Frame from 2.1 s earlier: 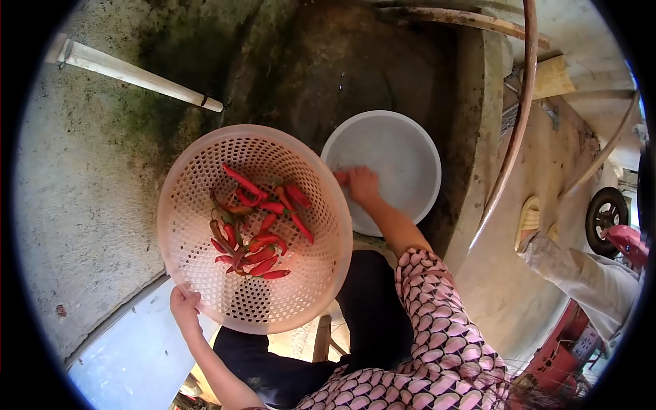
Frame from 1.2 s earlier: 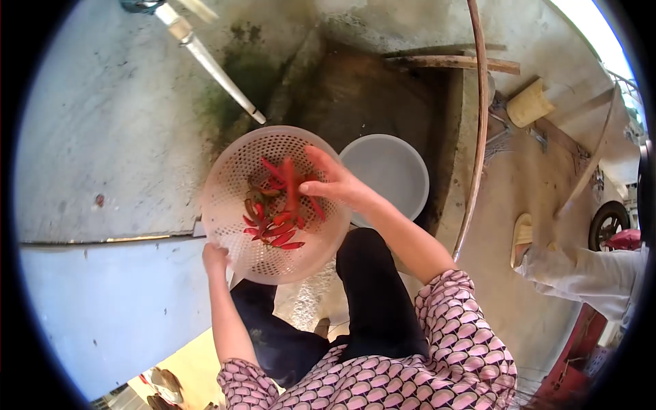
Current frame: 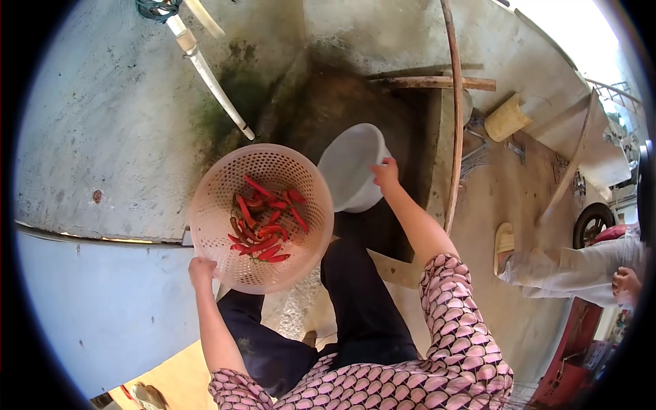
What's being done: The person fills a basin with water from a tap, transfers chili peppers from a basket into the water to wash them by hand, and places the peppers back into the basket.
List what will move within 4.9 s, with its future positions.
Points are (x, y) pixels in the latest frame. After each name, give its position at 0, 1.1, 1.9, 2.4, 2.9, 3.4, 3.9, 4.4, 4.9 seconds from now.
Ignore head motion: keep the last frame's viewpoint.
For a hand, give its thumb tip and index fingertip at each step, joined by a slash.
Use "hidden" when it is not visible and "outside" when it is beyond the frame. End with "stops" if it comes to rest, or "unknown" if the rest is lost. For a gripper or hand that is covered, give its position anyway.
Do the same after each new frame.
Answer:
pink perforated plastic basket: (262, 218) (262, 219) (262, 214) (263, 217) (251, 226) (243, 234) (238, 234) (238, 240) (238, 246)
pale grey plastic basin: (354, 168) (349, 147) (340, 185) (316, 197) stops
bunch of red chili peppers: (264, 221) (263, 222) (264, 221) (269, 212) (271, 215) (338, 169) (266, 211) (283, 217) (333, 174)
left hand: (212, 264)/(207, 265) (212, 264)/(207, 264) (209, 249)/(207, 249) (225, 250)/(213, 245) (213, 256)/(204, 253) (202, 266)/(195, 261) (199, 267)/(194, 262) (199, 262)/(193, 262) (196, 267)/(190, 266)
right hand: (369, 164)/(379, 160) (374, 145)/(381, 145) (361, 191)/(362, 184) (259, 263)/(239, 220) (267, 233)/(256, 220) (328, 166)/(327, 146) (265, 231)/(259, 194) (263, 219)/(270, 188) (315, 178)/(336, 146)

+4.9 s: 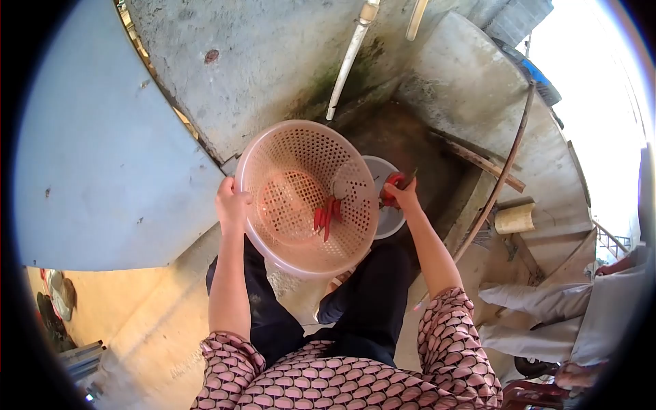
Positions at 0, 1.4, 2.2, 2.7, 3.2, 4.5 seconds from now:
pink perforated plastic basket: (306, 199) (308, 198) (388, 180) (378, 194) (377, 174) (387, 163)
pale grey plastic basin: (379, 198) (379, 198) (379, 198) (379, 198) (381, 177) (383, 167)
bunch of red chili peppers: (394, 188) (386, 210) (363, 216) hidden hidden hidden
left hand: (249, 195)/(241, 191) (247, 193)/(238, 191) (310, 177)/(299, 168) (302, 184)/(300, 176) (309, 183)/(305, 174) (331, 171)/(327, 163)
right hand: (386, 182)/(410, 169) (389, 200)/(391, 202) (407, 220)/(407, 221) (412, 224)/(393, 225) (404, 209)/(392, 205) (445, 102)/(451, 89)

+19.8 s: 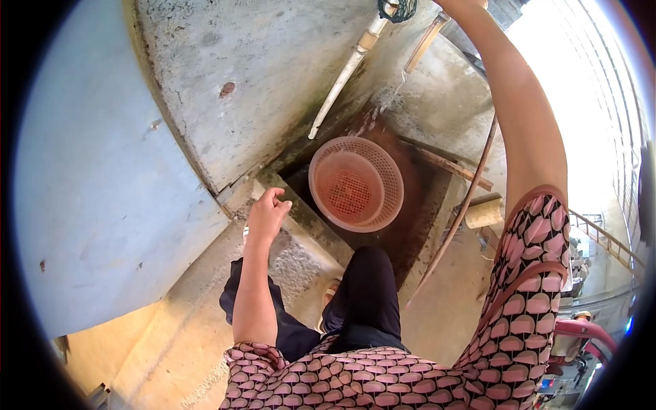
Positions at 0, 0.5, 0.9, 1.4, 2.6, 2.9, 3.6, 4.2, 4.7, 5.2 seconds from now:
pink perforated plastic basket: (356, 184) (356, 184) (356, 184) (359, 191) (282, 195) (282, 195) (279, 198) stops
pale grey plastic basin: (348, 190) (348, 190) (348, 190) (348, 190) (357, 199) (358, 212) (361, 220) stops
bunch of red chili peppers: hidden hidden hidden hidden (358, 199) (358, 199) (361, 213) (363, 210) (355, 223) (359, 218)
left hand: (288, 203)/(281, 194) (296, 204)/(289, 195) (314, 207)/(305, 198) (338, 183)/(318, 169) (255, 212)/(240, 186) (255, 213)/(242, 188) (258, 211)/(243, 187) (261, 205)/(247, 184) stops
right hand: outside (394, 123)/(391, 105) (382, 229)/(383, 234) (388, 230)/(385, 228) (358, 239)/(354, 232) (358, 248)/(355, 247) (356, 213)/(369, 207) (357, 204)/(364, 189) (348, 232)/(350, 224) (343, 223)/(356, 211)

